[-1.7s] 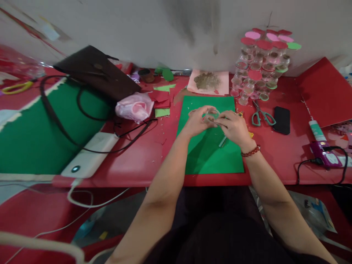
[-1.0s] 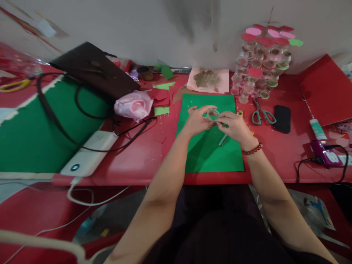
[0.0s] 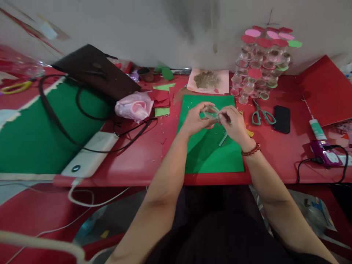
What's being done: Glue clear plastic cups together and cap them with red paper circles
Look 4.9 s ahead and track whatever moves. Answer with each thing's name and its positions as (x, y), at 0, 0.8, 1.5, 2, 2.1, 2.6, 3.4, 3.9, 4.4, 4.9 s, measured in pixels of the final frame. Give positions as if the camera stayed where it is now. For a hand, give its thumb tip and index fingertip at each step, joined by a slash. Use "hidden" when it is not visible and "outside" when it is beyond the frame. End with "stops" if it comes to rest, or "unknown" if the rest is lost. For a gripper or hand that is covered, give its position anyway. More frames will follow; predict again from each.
left hand: (220, 120)/(214, 107) (217, 121)/(214, 107) (217, 123)/(216, 109) (215, 121)/(215, 106) (216, 122)/(216, 107) (216, 124)/(213, 124) stops
right hand: (220, 115)/(218, 118) (221, 110)/(221, 114) (230, 106)/(227, 107) (219, 117)/(216, 117) (218, 118)/(214, 118) (219, 121)/(213, 126) (215, 119)/(217, 120) (220, 120)/(216, 116) (221, 116)/(216, 116) (219, 122)/(213, 124)

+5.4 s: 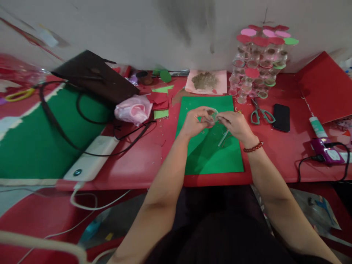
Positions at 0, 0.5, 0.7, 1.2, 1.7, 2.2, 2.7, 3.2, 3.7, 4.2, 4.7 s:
clear plastic cup: (213, 116) (219, 121) (219, 122) (220, 121) (219, 120) (219, 120) (216, 116) (216, 114) stops
left hand: (214, 123)/(210, 124) (218, 128)/(217, 129) (218, 128)/(217, 129) (216, 127)/(216, 128) (220, 125)/(217, 127) (221, 125)/(215, 127) (217, 123)/(213, 124) (215, 120)/(212, 119) (212, 116)/(211, 115) (219, 118)/(215, 119) (213, 116)/(213, 119)
right hand: (220, 118)/(215, 120) (219, 116)/(220, 119) (221, 114)/(220, 119) (224, 114)/(221, 118) (226, 113)/(222, 117) (227, 113)/(222, 115) (226, 113)/(223, 116) (229, 109)/(228, 111) (220, 116)/(215, 115) (221, 116)/(216, 117) (221, 118)/(215, 119)

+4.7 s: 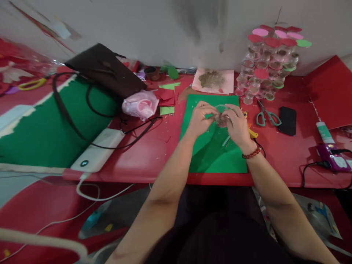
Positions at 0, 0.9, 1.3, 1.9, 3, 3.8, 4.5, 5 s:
left hand: (219, 115)/(219, 119) (221, 117)/(219, 120) (222, 112)/(221, 114) (206, 102)/(208, 105) (221, 116)/(219, 119) (216, 106)/(211, 111) (215, 109)/(214, 107) (218, 111)/(215, 115)

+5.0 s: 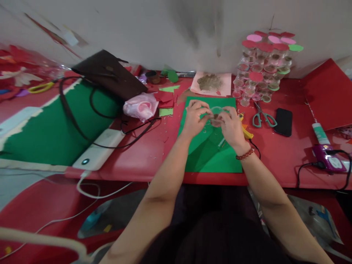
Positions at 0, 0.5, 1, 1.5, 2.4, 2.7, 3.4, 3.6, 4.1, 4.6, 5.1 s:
left hand: (214, 113)/(211, 116) (209, 108)/(209, 113) (202, 104)/(202, 109) (196, 104)/(197, 107) (194, 108)/(195, 109) (209, 113)/(212, 112) (212, 119)/(212, 122) (212, 117)/(212, 120) (198, 105)/(198, 113) (211, 115)/(213, 115) (210, 114)/(209, 117)

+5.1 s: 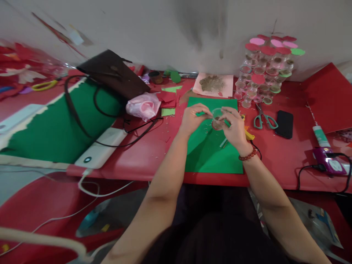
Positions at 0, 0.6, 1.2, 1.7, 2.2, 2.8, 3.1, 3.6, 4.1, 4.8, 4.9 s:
clear plastic cup: (218, 115) (223, 115) (220, 115) (218, 119) (217, 122) (217, 121) (219, 121) (218, 121) (208, 117) stops
left hand: (213, 115)/(211, 118) (210, 116)/(208, 119) (219, 114)/(211, 120) (214, 118)/(210, 123) (214, 118)/(212, 122) (209, 112)/(211, 117) (216, 116)/(213, 120) (214, 116)/(212, 119) (205, 112)/(203, 115) stops
right hand: (219, 120)/(218, 122) (222, 119)/(221, 122) (218, 121)/(218, 124) (220, 117)/(218, 112) (218, 121)/(213, 116) (220, 120)/(216, 113) (219, 121)/(215, 114) (217, 121)/(215, 114) (251, 103)/(251, 96) (269, 134)/(263, 127) (276, 132)/(270, 125)

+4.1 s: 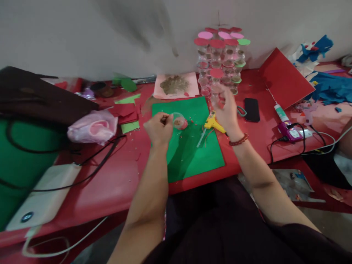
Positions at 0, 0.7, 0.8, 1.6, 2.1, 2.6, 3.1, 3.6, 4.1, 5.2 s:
clear plastic cup: (177, 120) (180, 122) (180, 121) (181, 121) (181, 122) (179, 121) (182, 126) (176, 123) (176, 126) (175, 126)
left hand: (171, 116)/(171, 119) (174, 117)/(172, 120) (174, 117)/(172, 120) (176, 117)/(174, 119) (178, 117)/(176, 117) (176, 116)/(176, 116) (177, 119)/(178, 120) (173, 117)/(172, 118) (171, 120)/(173, 120) (169, 119)/(171, 121)
right hand: (214, 96)/(213, 90) (240, 121)/(234, 116) (246, 118)/(240, 112) unknown

